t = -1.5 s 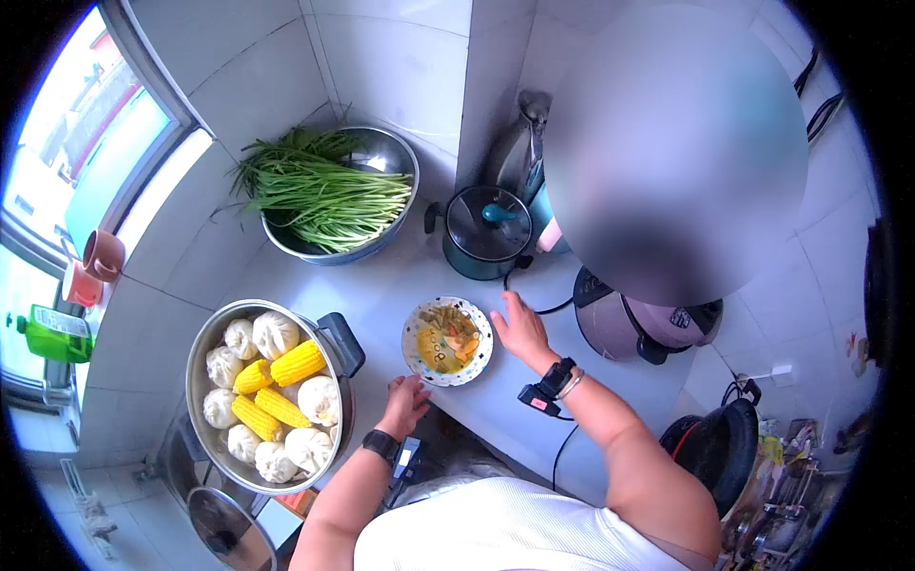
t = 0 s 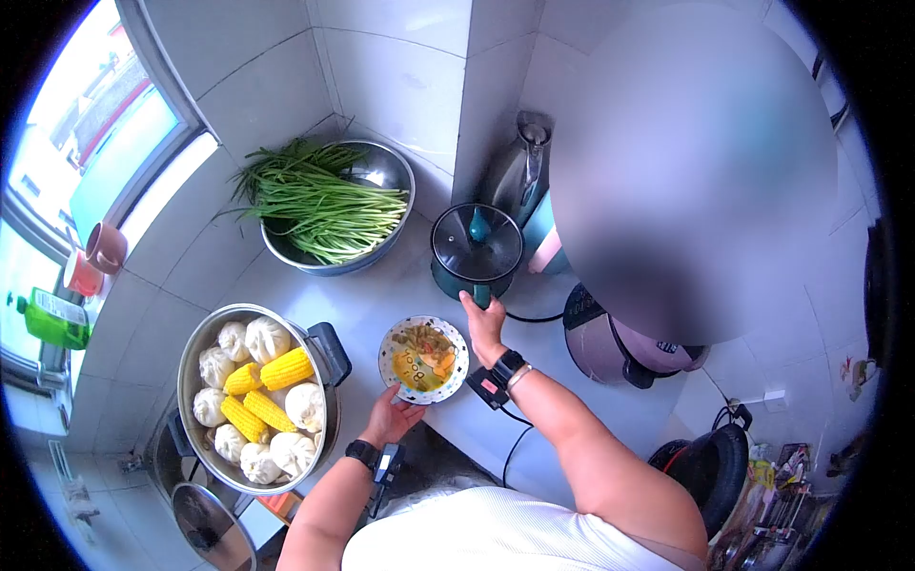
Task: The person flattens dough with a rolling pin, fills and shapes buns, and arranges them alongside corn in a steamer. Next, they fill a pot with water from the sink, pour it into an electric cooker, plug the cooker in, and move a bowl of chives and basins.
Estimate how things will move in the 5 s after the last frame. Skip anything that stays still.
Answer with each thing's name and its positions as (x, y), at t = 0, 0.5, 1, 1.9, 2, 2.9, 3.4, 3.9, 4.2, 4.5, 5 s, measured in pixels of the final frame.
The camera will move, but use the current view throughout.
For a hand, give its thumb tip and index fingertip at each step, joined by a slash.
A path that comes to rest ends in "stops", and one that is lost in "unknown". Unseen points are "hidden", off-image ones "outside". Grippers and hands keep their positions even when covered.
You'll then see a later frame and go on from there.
small green pot: (473, 260) (514, 328) (499, 412) (549, 422) (516, 413) (146, 480) (142, 469) stops
small glass lid with teal knob: (476, 241) (513, 318) (495, 407) (463, 409) (449, 409) stops
patterned dish of food: (423, 360) (431, 309) stops
left hand: (396, 381)/(416, 388) (421, 349)/(410, 339) (518, 421)/(506, 401) (478, 427)/(477, 404) (415, 474)/(419, 451) (125, 507)/(130, 502) (110, 488)/(112, 482) stops
right hand: (465, 294)/(469, 294) (533, 386)/(537, 385) (535, 446)/(540, 436) (573, 479)/(575, 475) (553, 477)/(554, 473) (158, 492)/(159, 485) (152, 476)/(151, 465) (156, 476)/(156, 467) stops

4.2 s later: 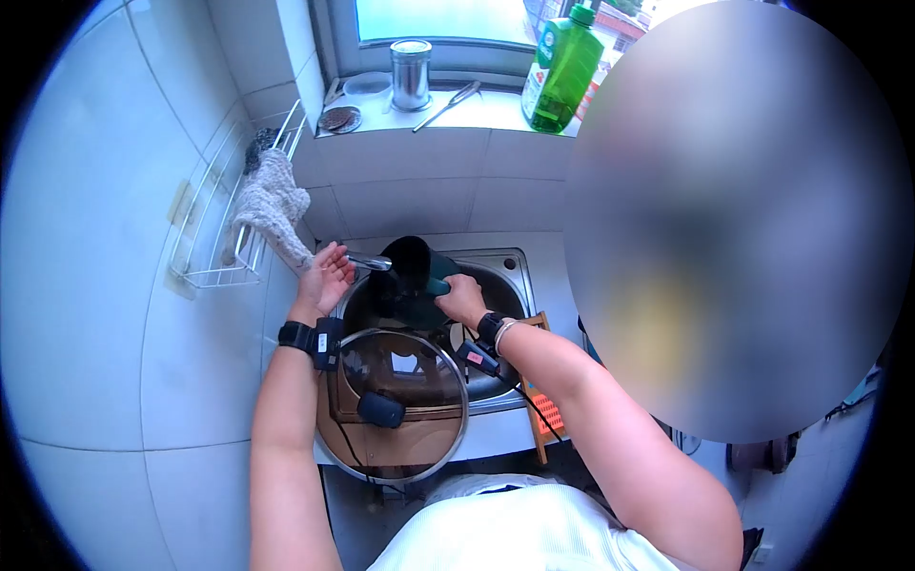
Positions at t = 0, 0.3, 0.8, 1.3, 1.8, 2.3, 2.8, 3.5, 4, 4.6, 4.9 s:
small green pot: (412, 280) (408, 280) (407, 280) (409, 281) (411, 279) (412, 280) (429, 286) (610, 411) (691, 561) outside outside
right hand: (441, 298)/(442, 293) (439, 300)/(440, 295) (439, 299)/(445, 295) (441, 301)/(445, 297) (443, 301)/(446, 297) (444, 302)/(447, 298) (461, 308)/(464, 304) (638, 464)/(638, 457) outside outside outside

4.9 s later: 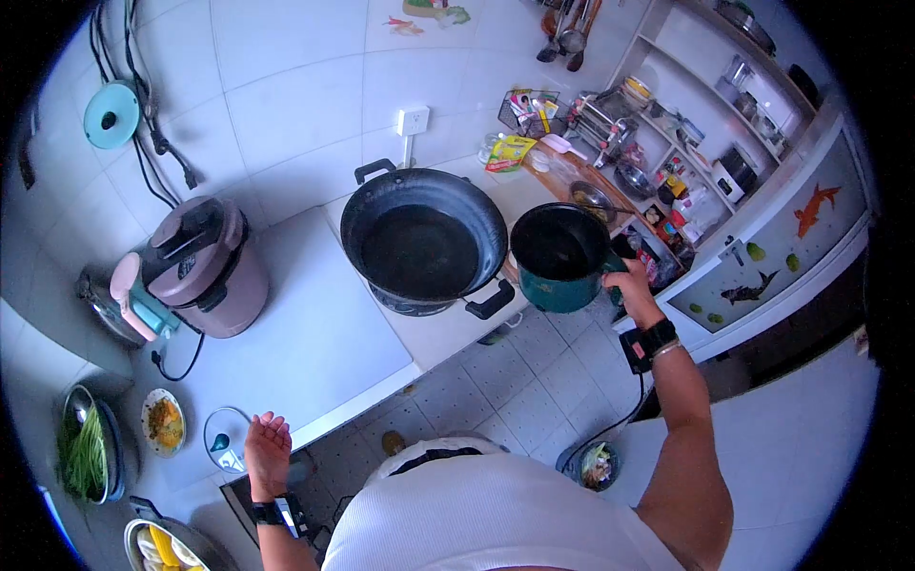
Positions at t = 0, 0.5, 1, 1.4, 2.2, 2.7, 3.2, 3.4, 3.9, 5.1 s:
small green pot: (560, 256) (545, 236) (532, 211) (492, 199) (481, 277) outside hidden hidden hidden hidden
left hand: (253, 417)/(269, 419) (263, 427)/(278, 427) (278, 442)/(292, 438) (295, 466)/(310, 459) outside unknown
right hand: (606, 280)/(603, 275) (586, 241)/(587, 235) (557, 198)/(556, 192) (512, 222)/(511, 219) (566, 284)/(557, 271) outside unknown

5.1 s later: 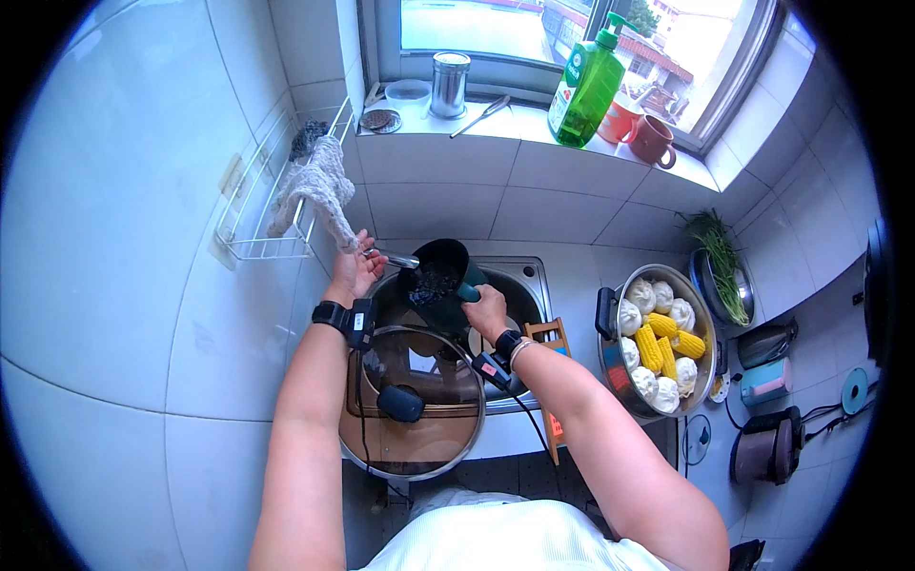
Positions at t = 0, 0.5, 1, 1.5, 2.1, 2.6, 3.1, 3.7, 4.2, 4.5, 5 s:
small green pot: (442, 283) (449, 286) (534, 342) (672, 541) outside outside outside outside (705, 524) (713, 488) (715, 482)
left hand: (361, 229)/(371, 240) (370, 250)/(381, 261) (372, 258)/(380, 265) (586, 396)/(588, 406) (696, 499)/(692, 510) (716, 467)/(712, 478) (707, 462)/(704, 473) (702, 459)/(699, 469) (705, 466)/(703, 476) (703, 466)/(701, 476) (710, 518)/(705, 524)
right hand: (466, 301)/(470, 294) (476, 305)/(480, 298) (575, 383)/(581, 382) outside outside outside outside outside (694, 549)/(695, 548) (702, 513)/(703, 511) outside

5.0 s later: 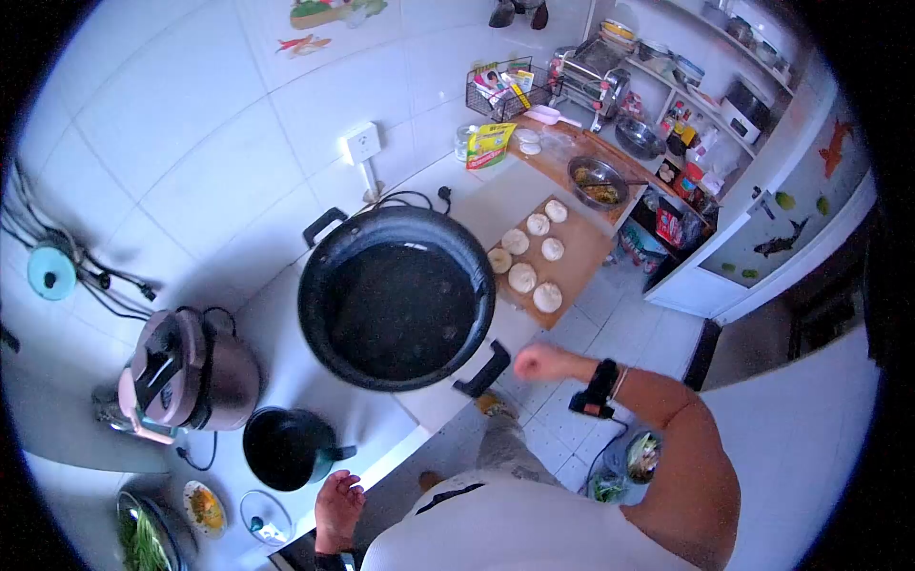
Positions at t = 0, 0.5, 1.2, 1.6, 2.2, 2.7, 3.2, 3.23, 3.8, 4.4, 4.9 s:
black power plug with cord: (445, 194) (450, 183) (452, 198) (456, 203) (365, 148) (373, 144) (368, 143) (367, 143) (363, 139) (376, 138) (376, 138)
left hand: (331, 477)/(344, 476) (379, 454)/(391, 448) (390, 473)/(396, 466) (389, 482)/(396, 473) (395, 482)/(399, 472) (404, 501)/(405, 491) (393, 504)/(401, 496) (394, 501)/(400, 493) (399, 503)/(406, 496) (392, 411)/(371, 394) (412, 473)/(374, 446)
right hand: (518, 376)/(519, 374) (460, 178)/(459, 177) (446, 190)/(438, 190) (454, 197)/(454, 198) (370, 150)/(365, 142) (371, 152)/(375, 140) (367, 147)/(371, 139) (367, 147)/(371, 139) (360, 148)/(367, 138) (514, 240)/(509, 234) (642, 313)/(632, 319)

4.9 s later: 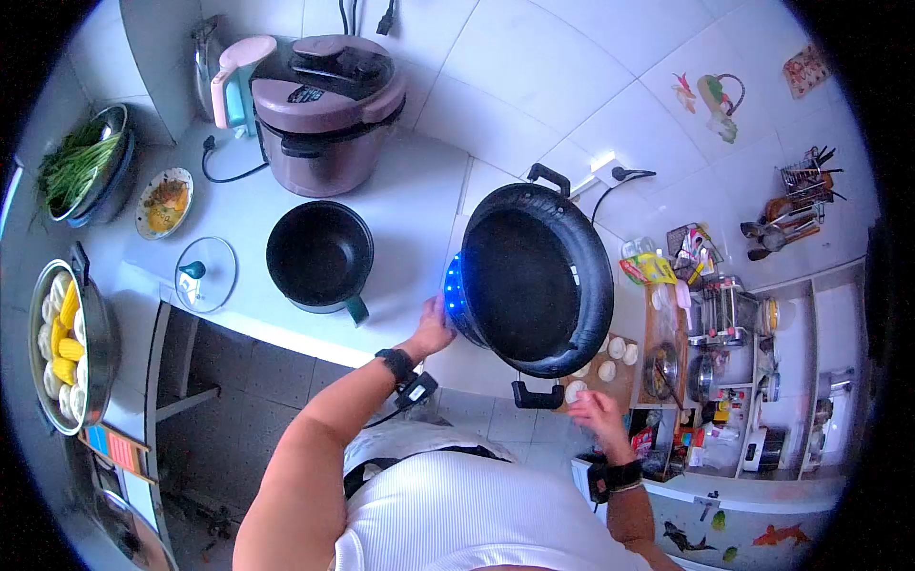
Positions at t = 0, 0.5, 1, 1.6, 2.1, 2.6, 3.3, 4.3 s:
steel bowl of chives: (86, 164) (86, 164) (86, 164) (86, 164) (86, 164) (86, 164) (145, 184) (106, 204)
left hand: (436, 356)/(433, 326) (337, 310)/(337, 303) (334, 339)/(337, 339) (303, 412)/(307, 407) (218, 410)/(223, 406) (176, 395)/(180, 391) (163, 417)/(166, 413) (122, 373)/(124, 366)
right hand: (587, 414)/(580, 415) (514, 331)/(510, 334) (512, 365)/(507, 368) (443, 390)/(440, 387) (343, 358)/(341, 354) (253, 299)/(254, 298) (197, 183)/(198, 197) (185, 176)/(186, 180)

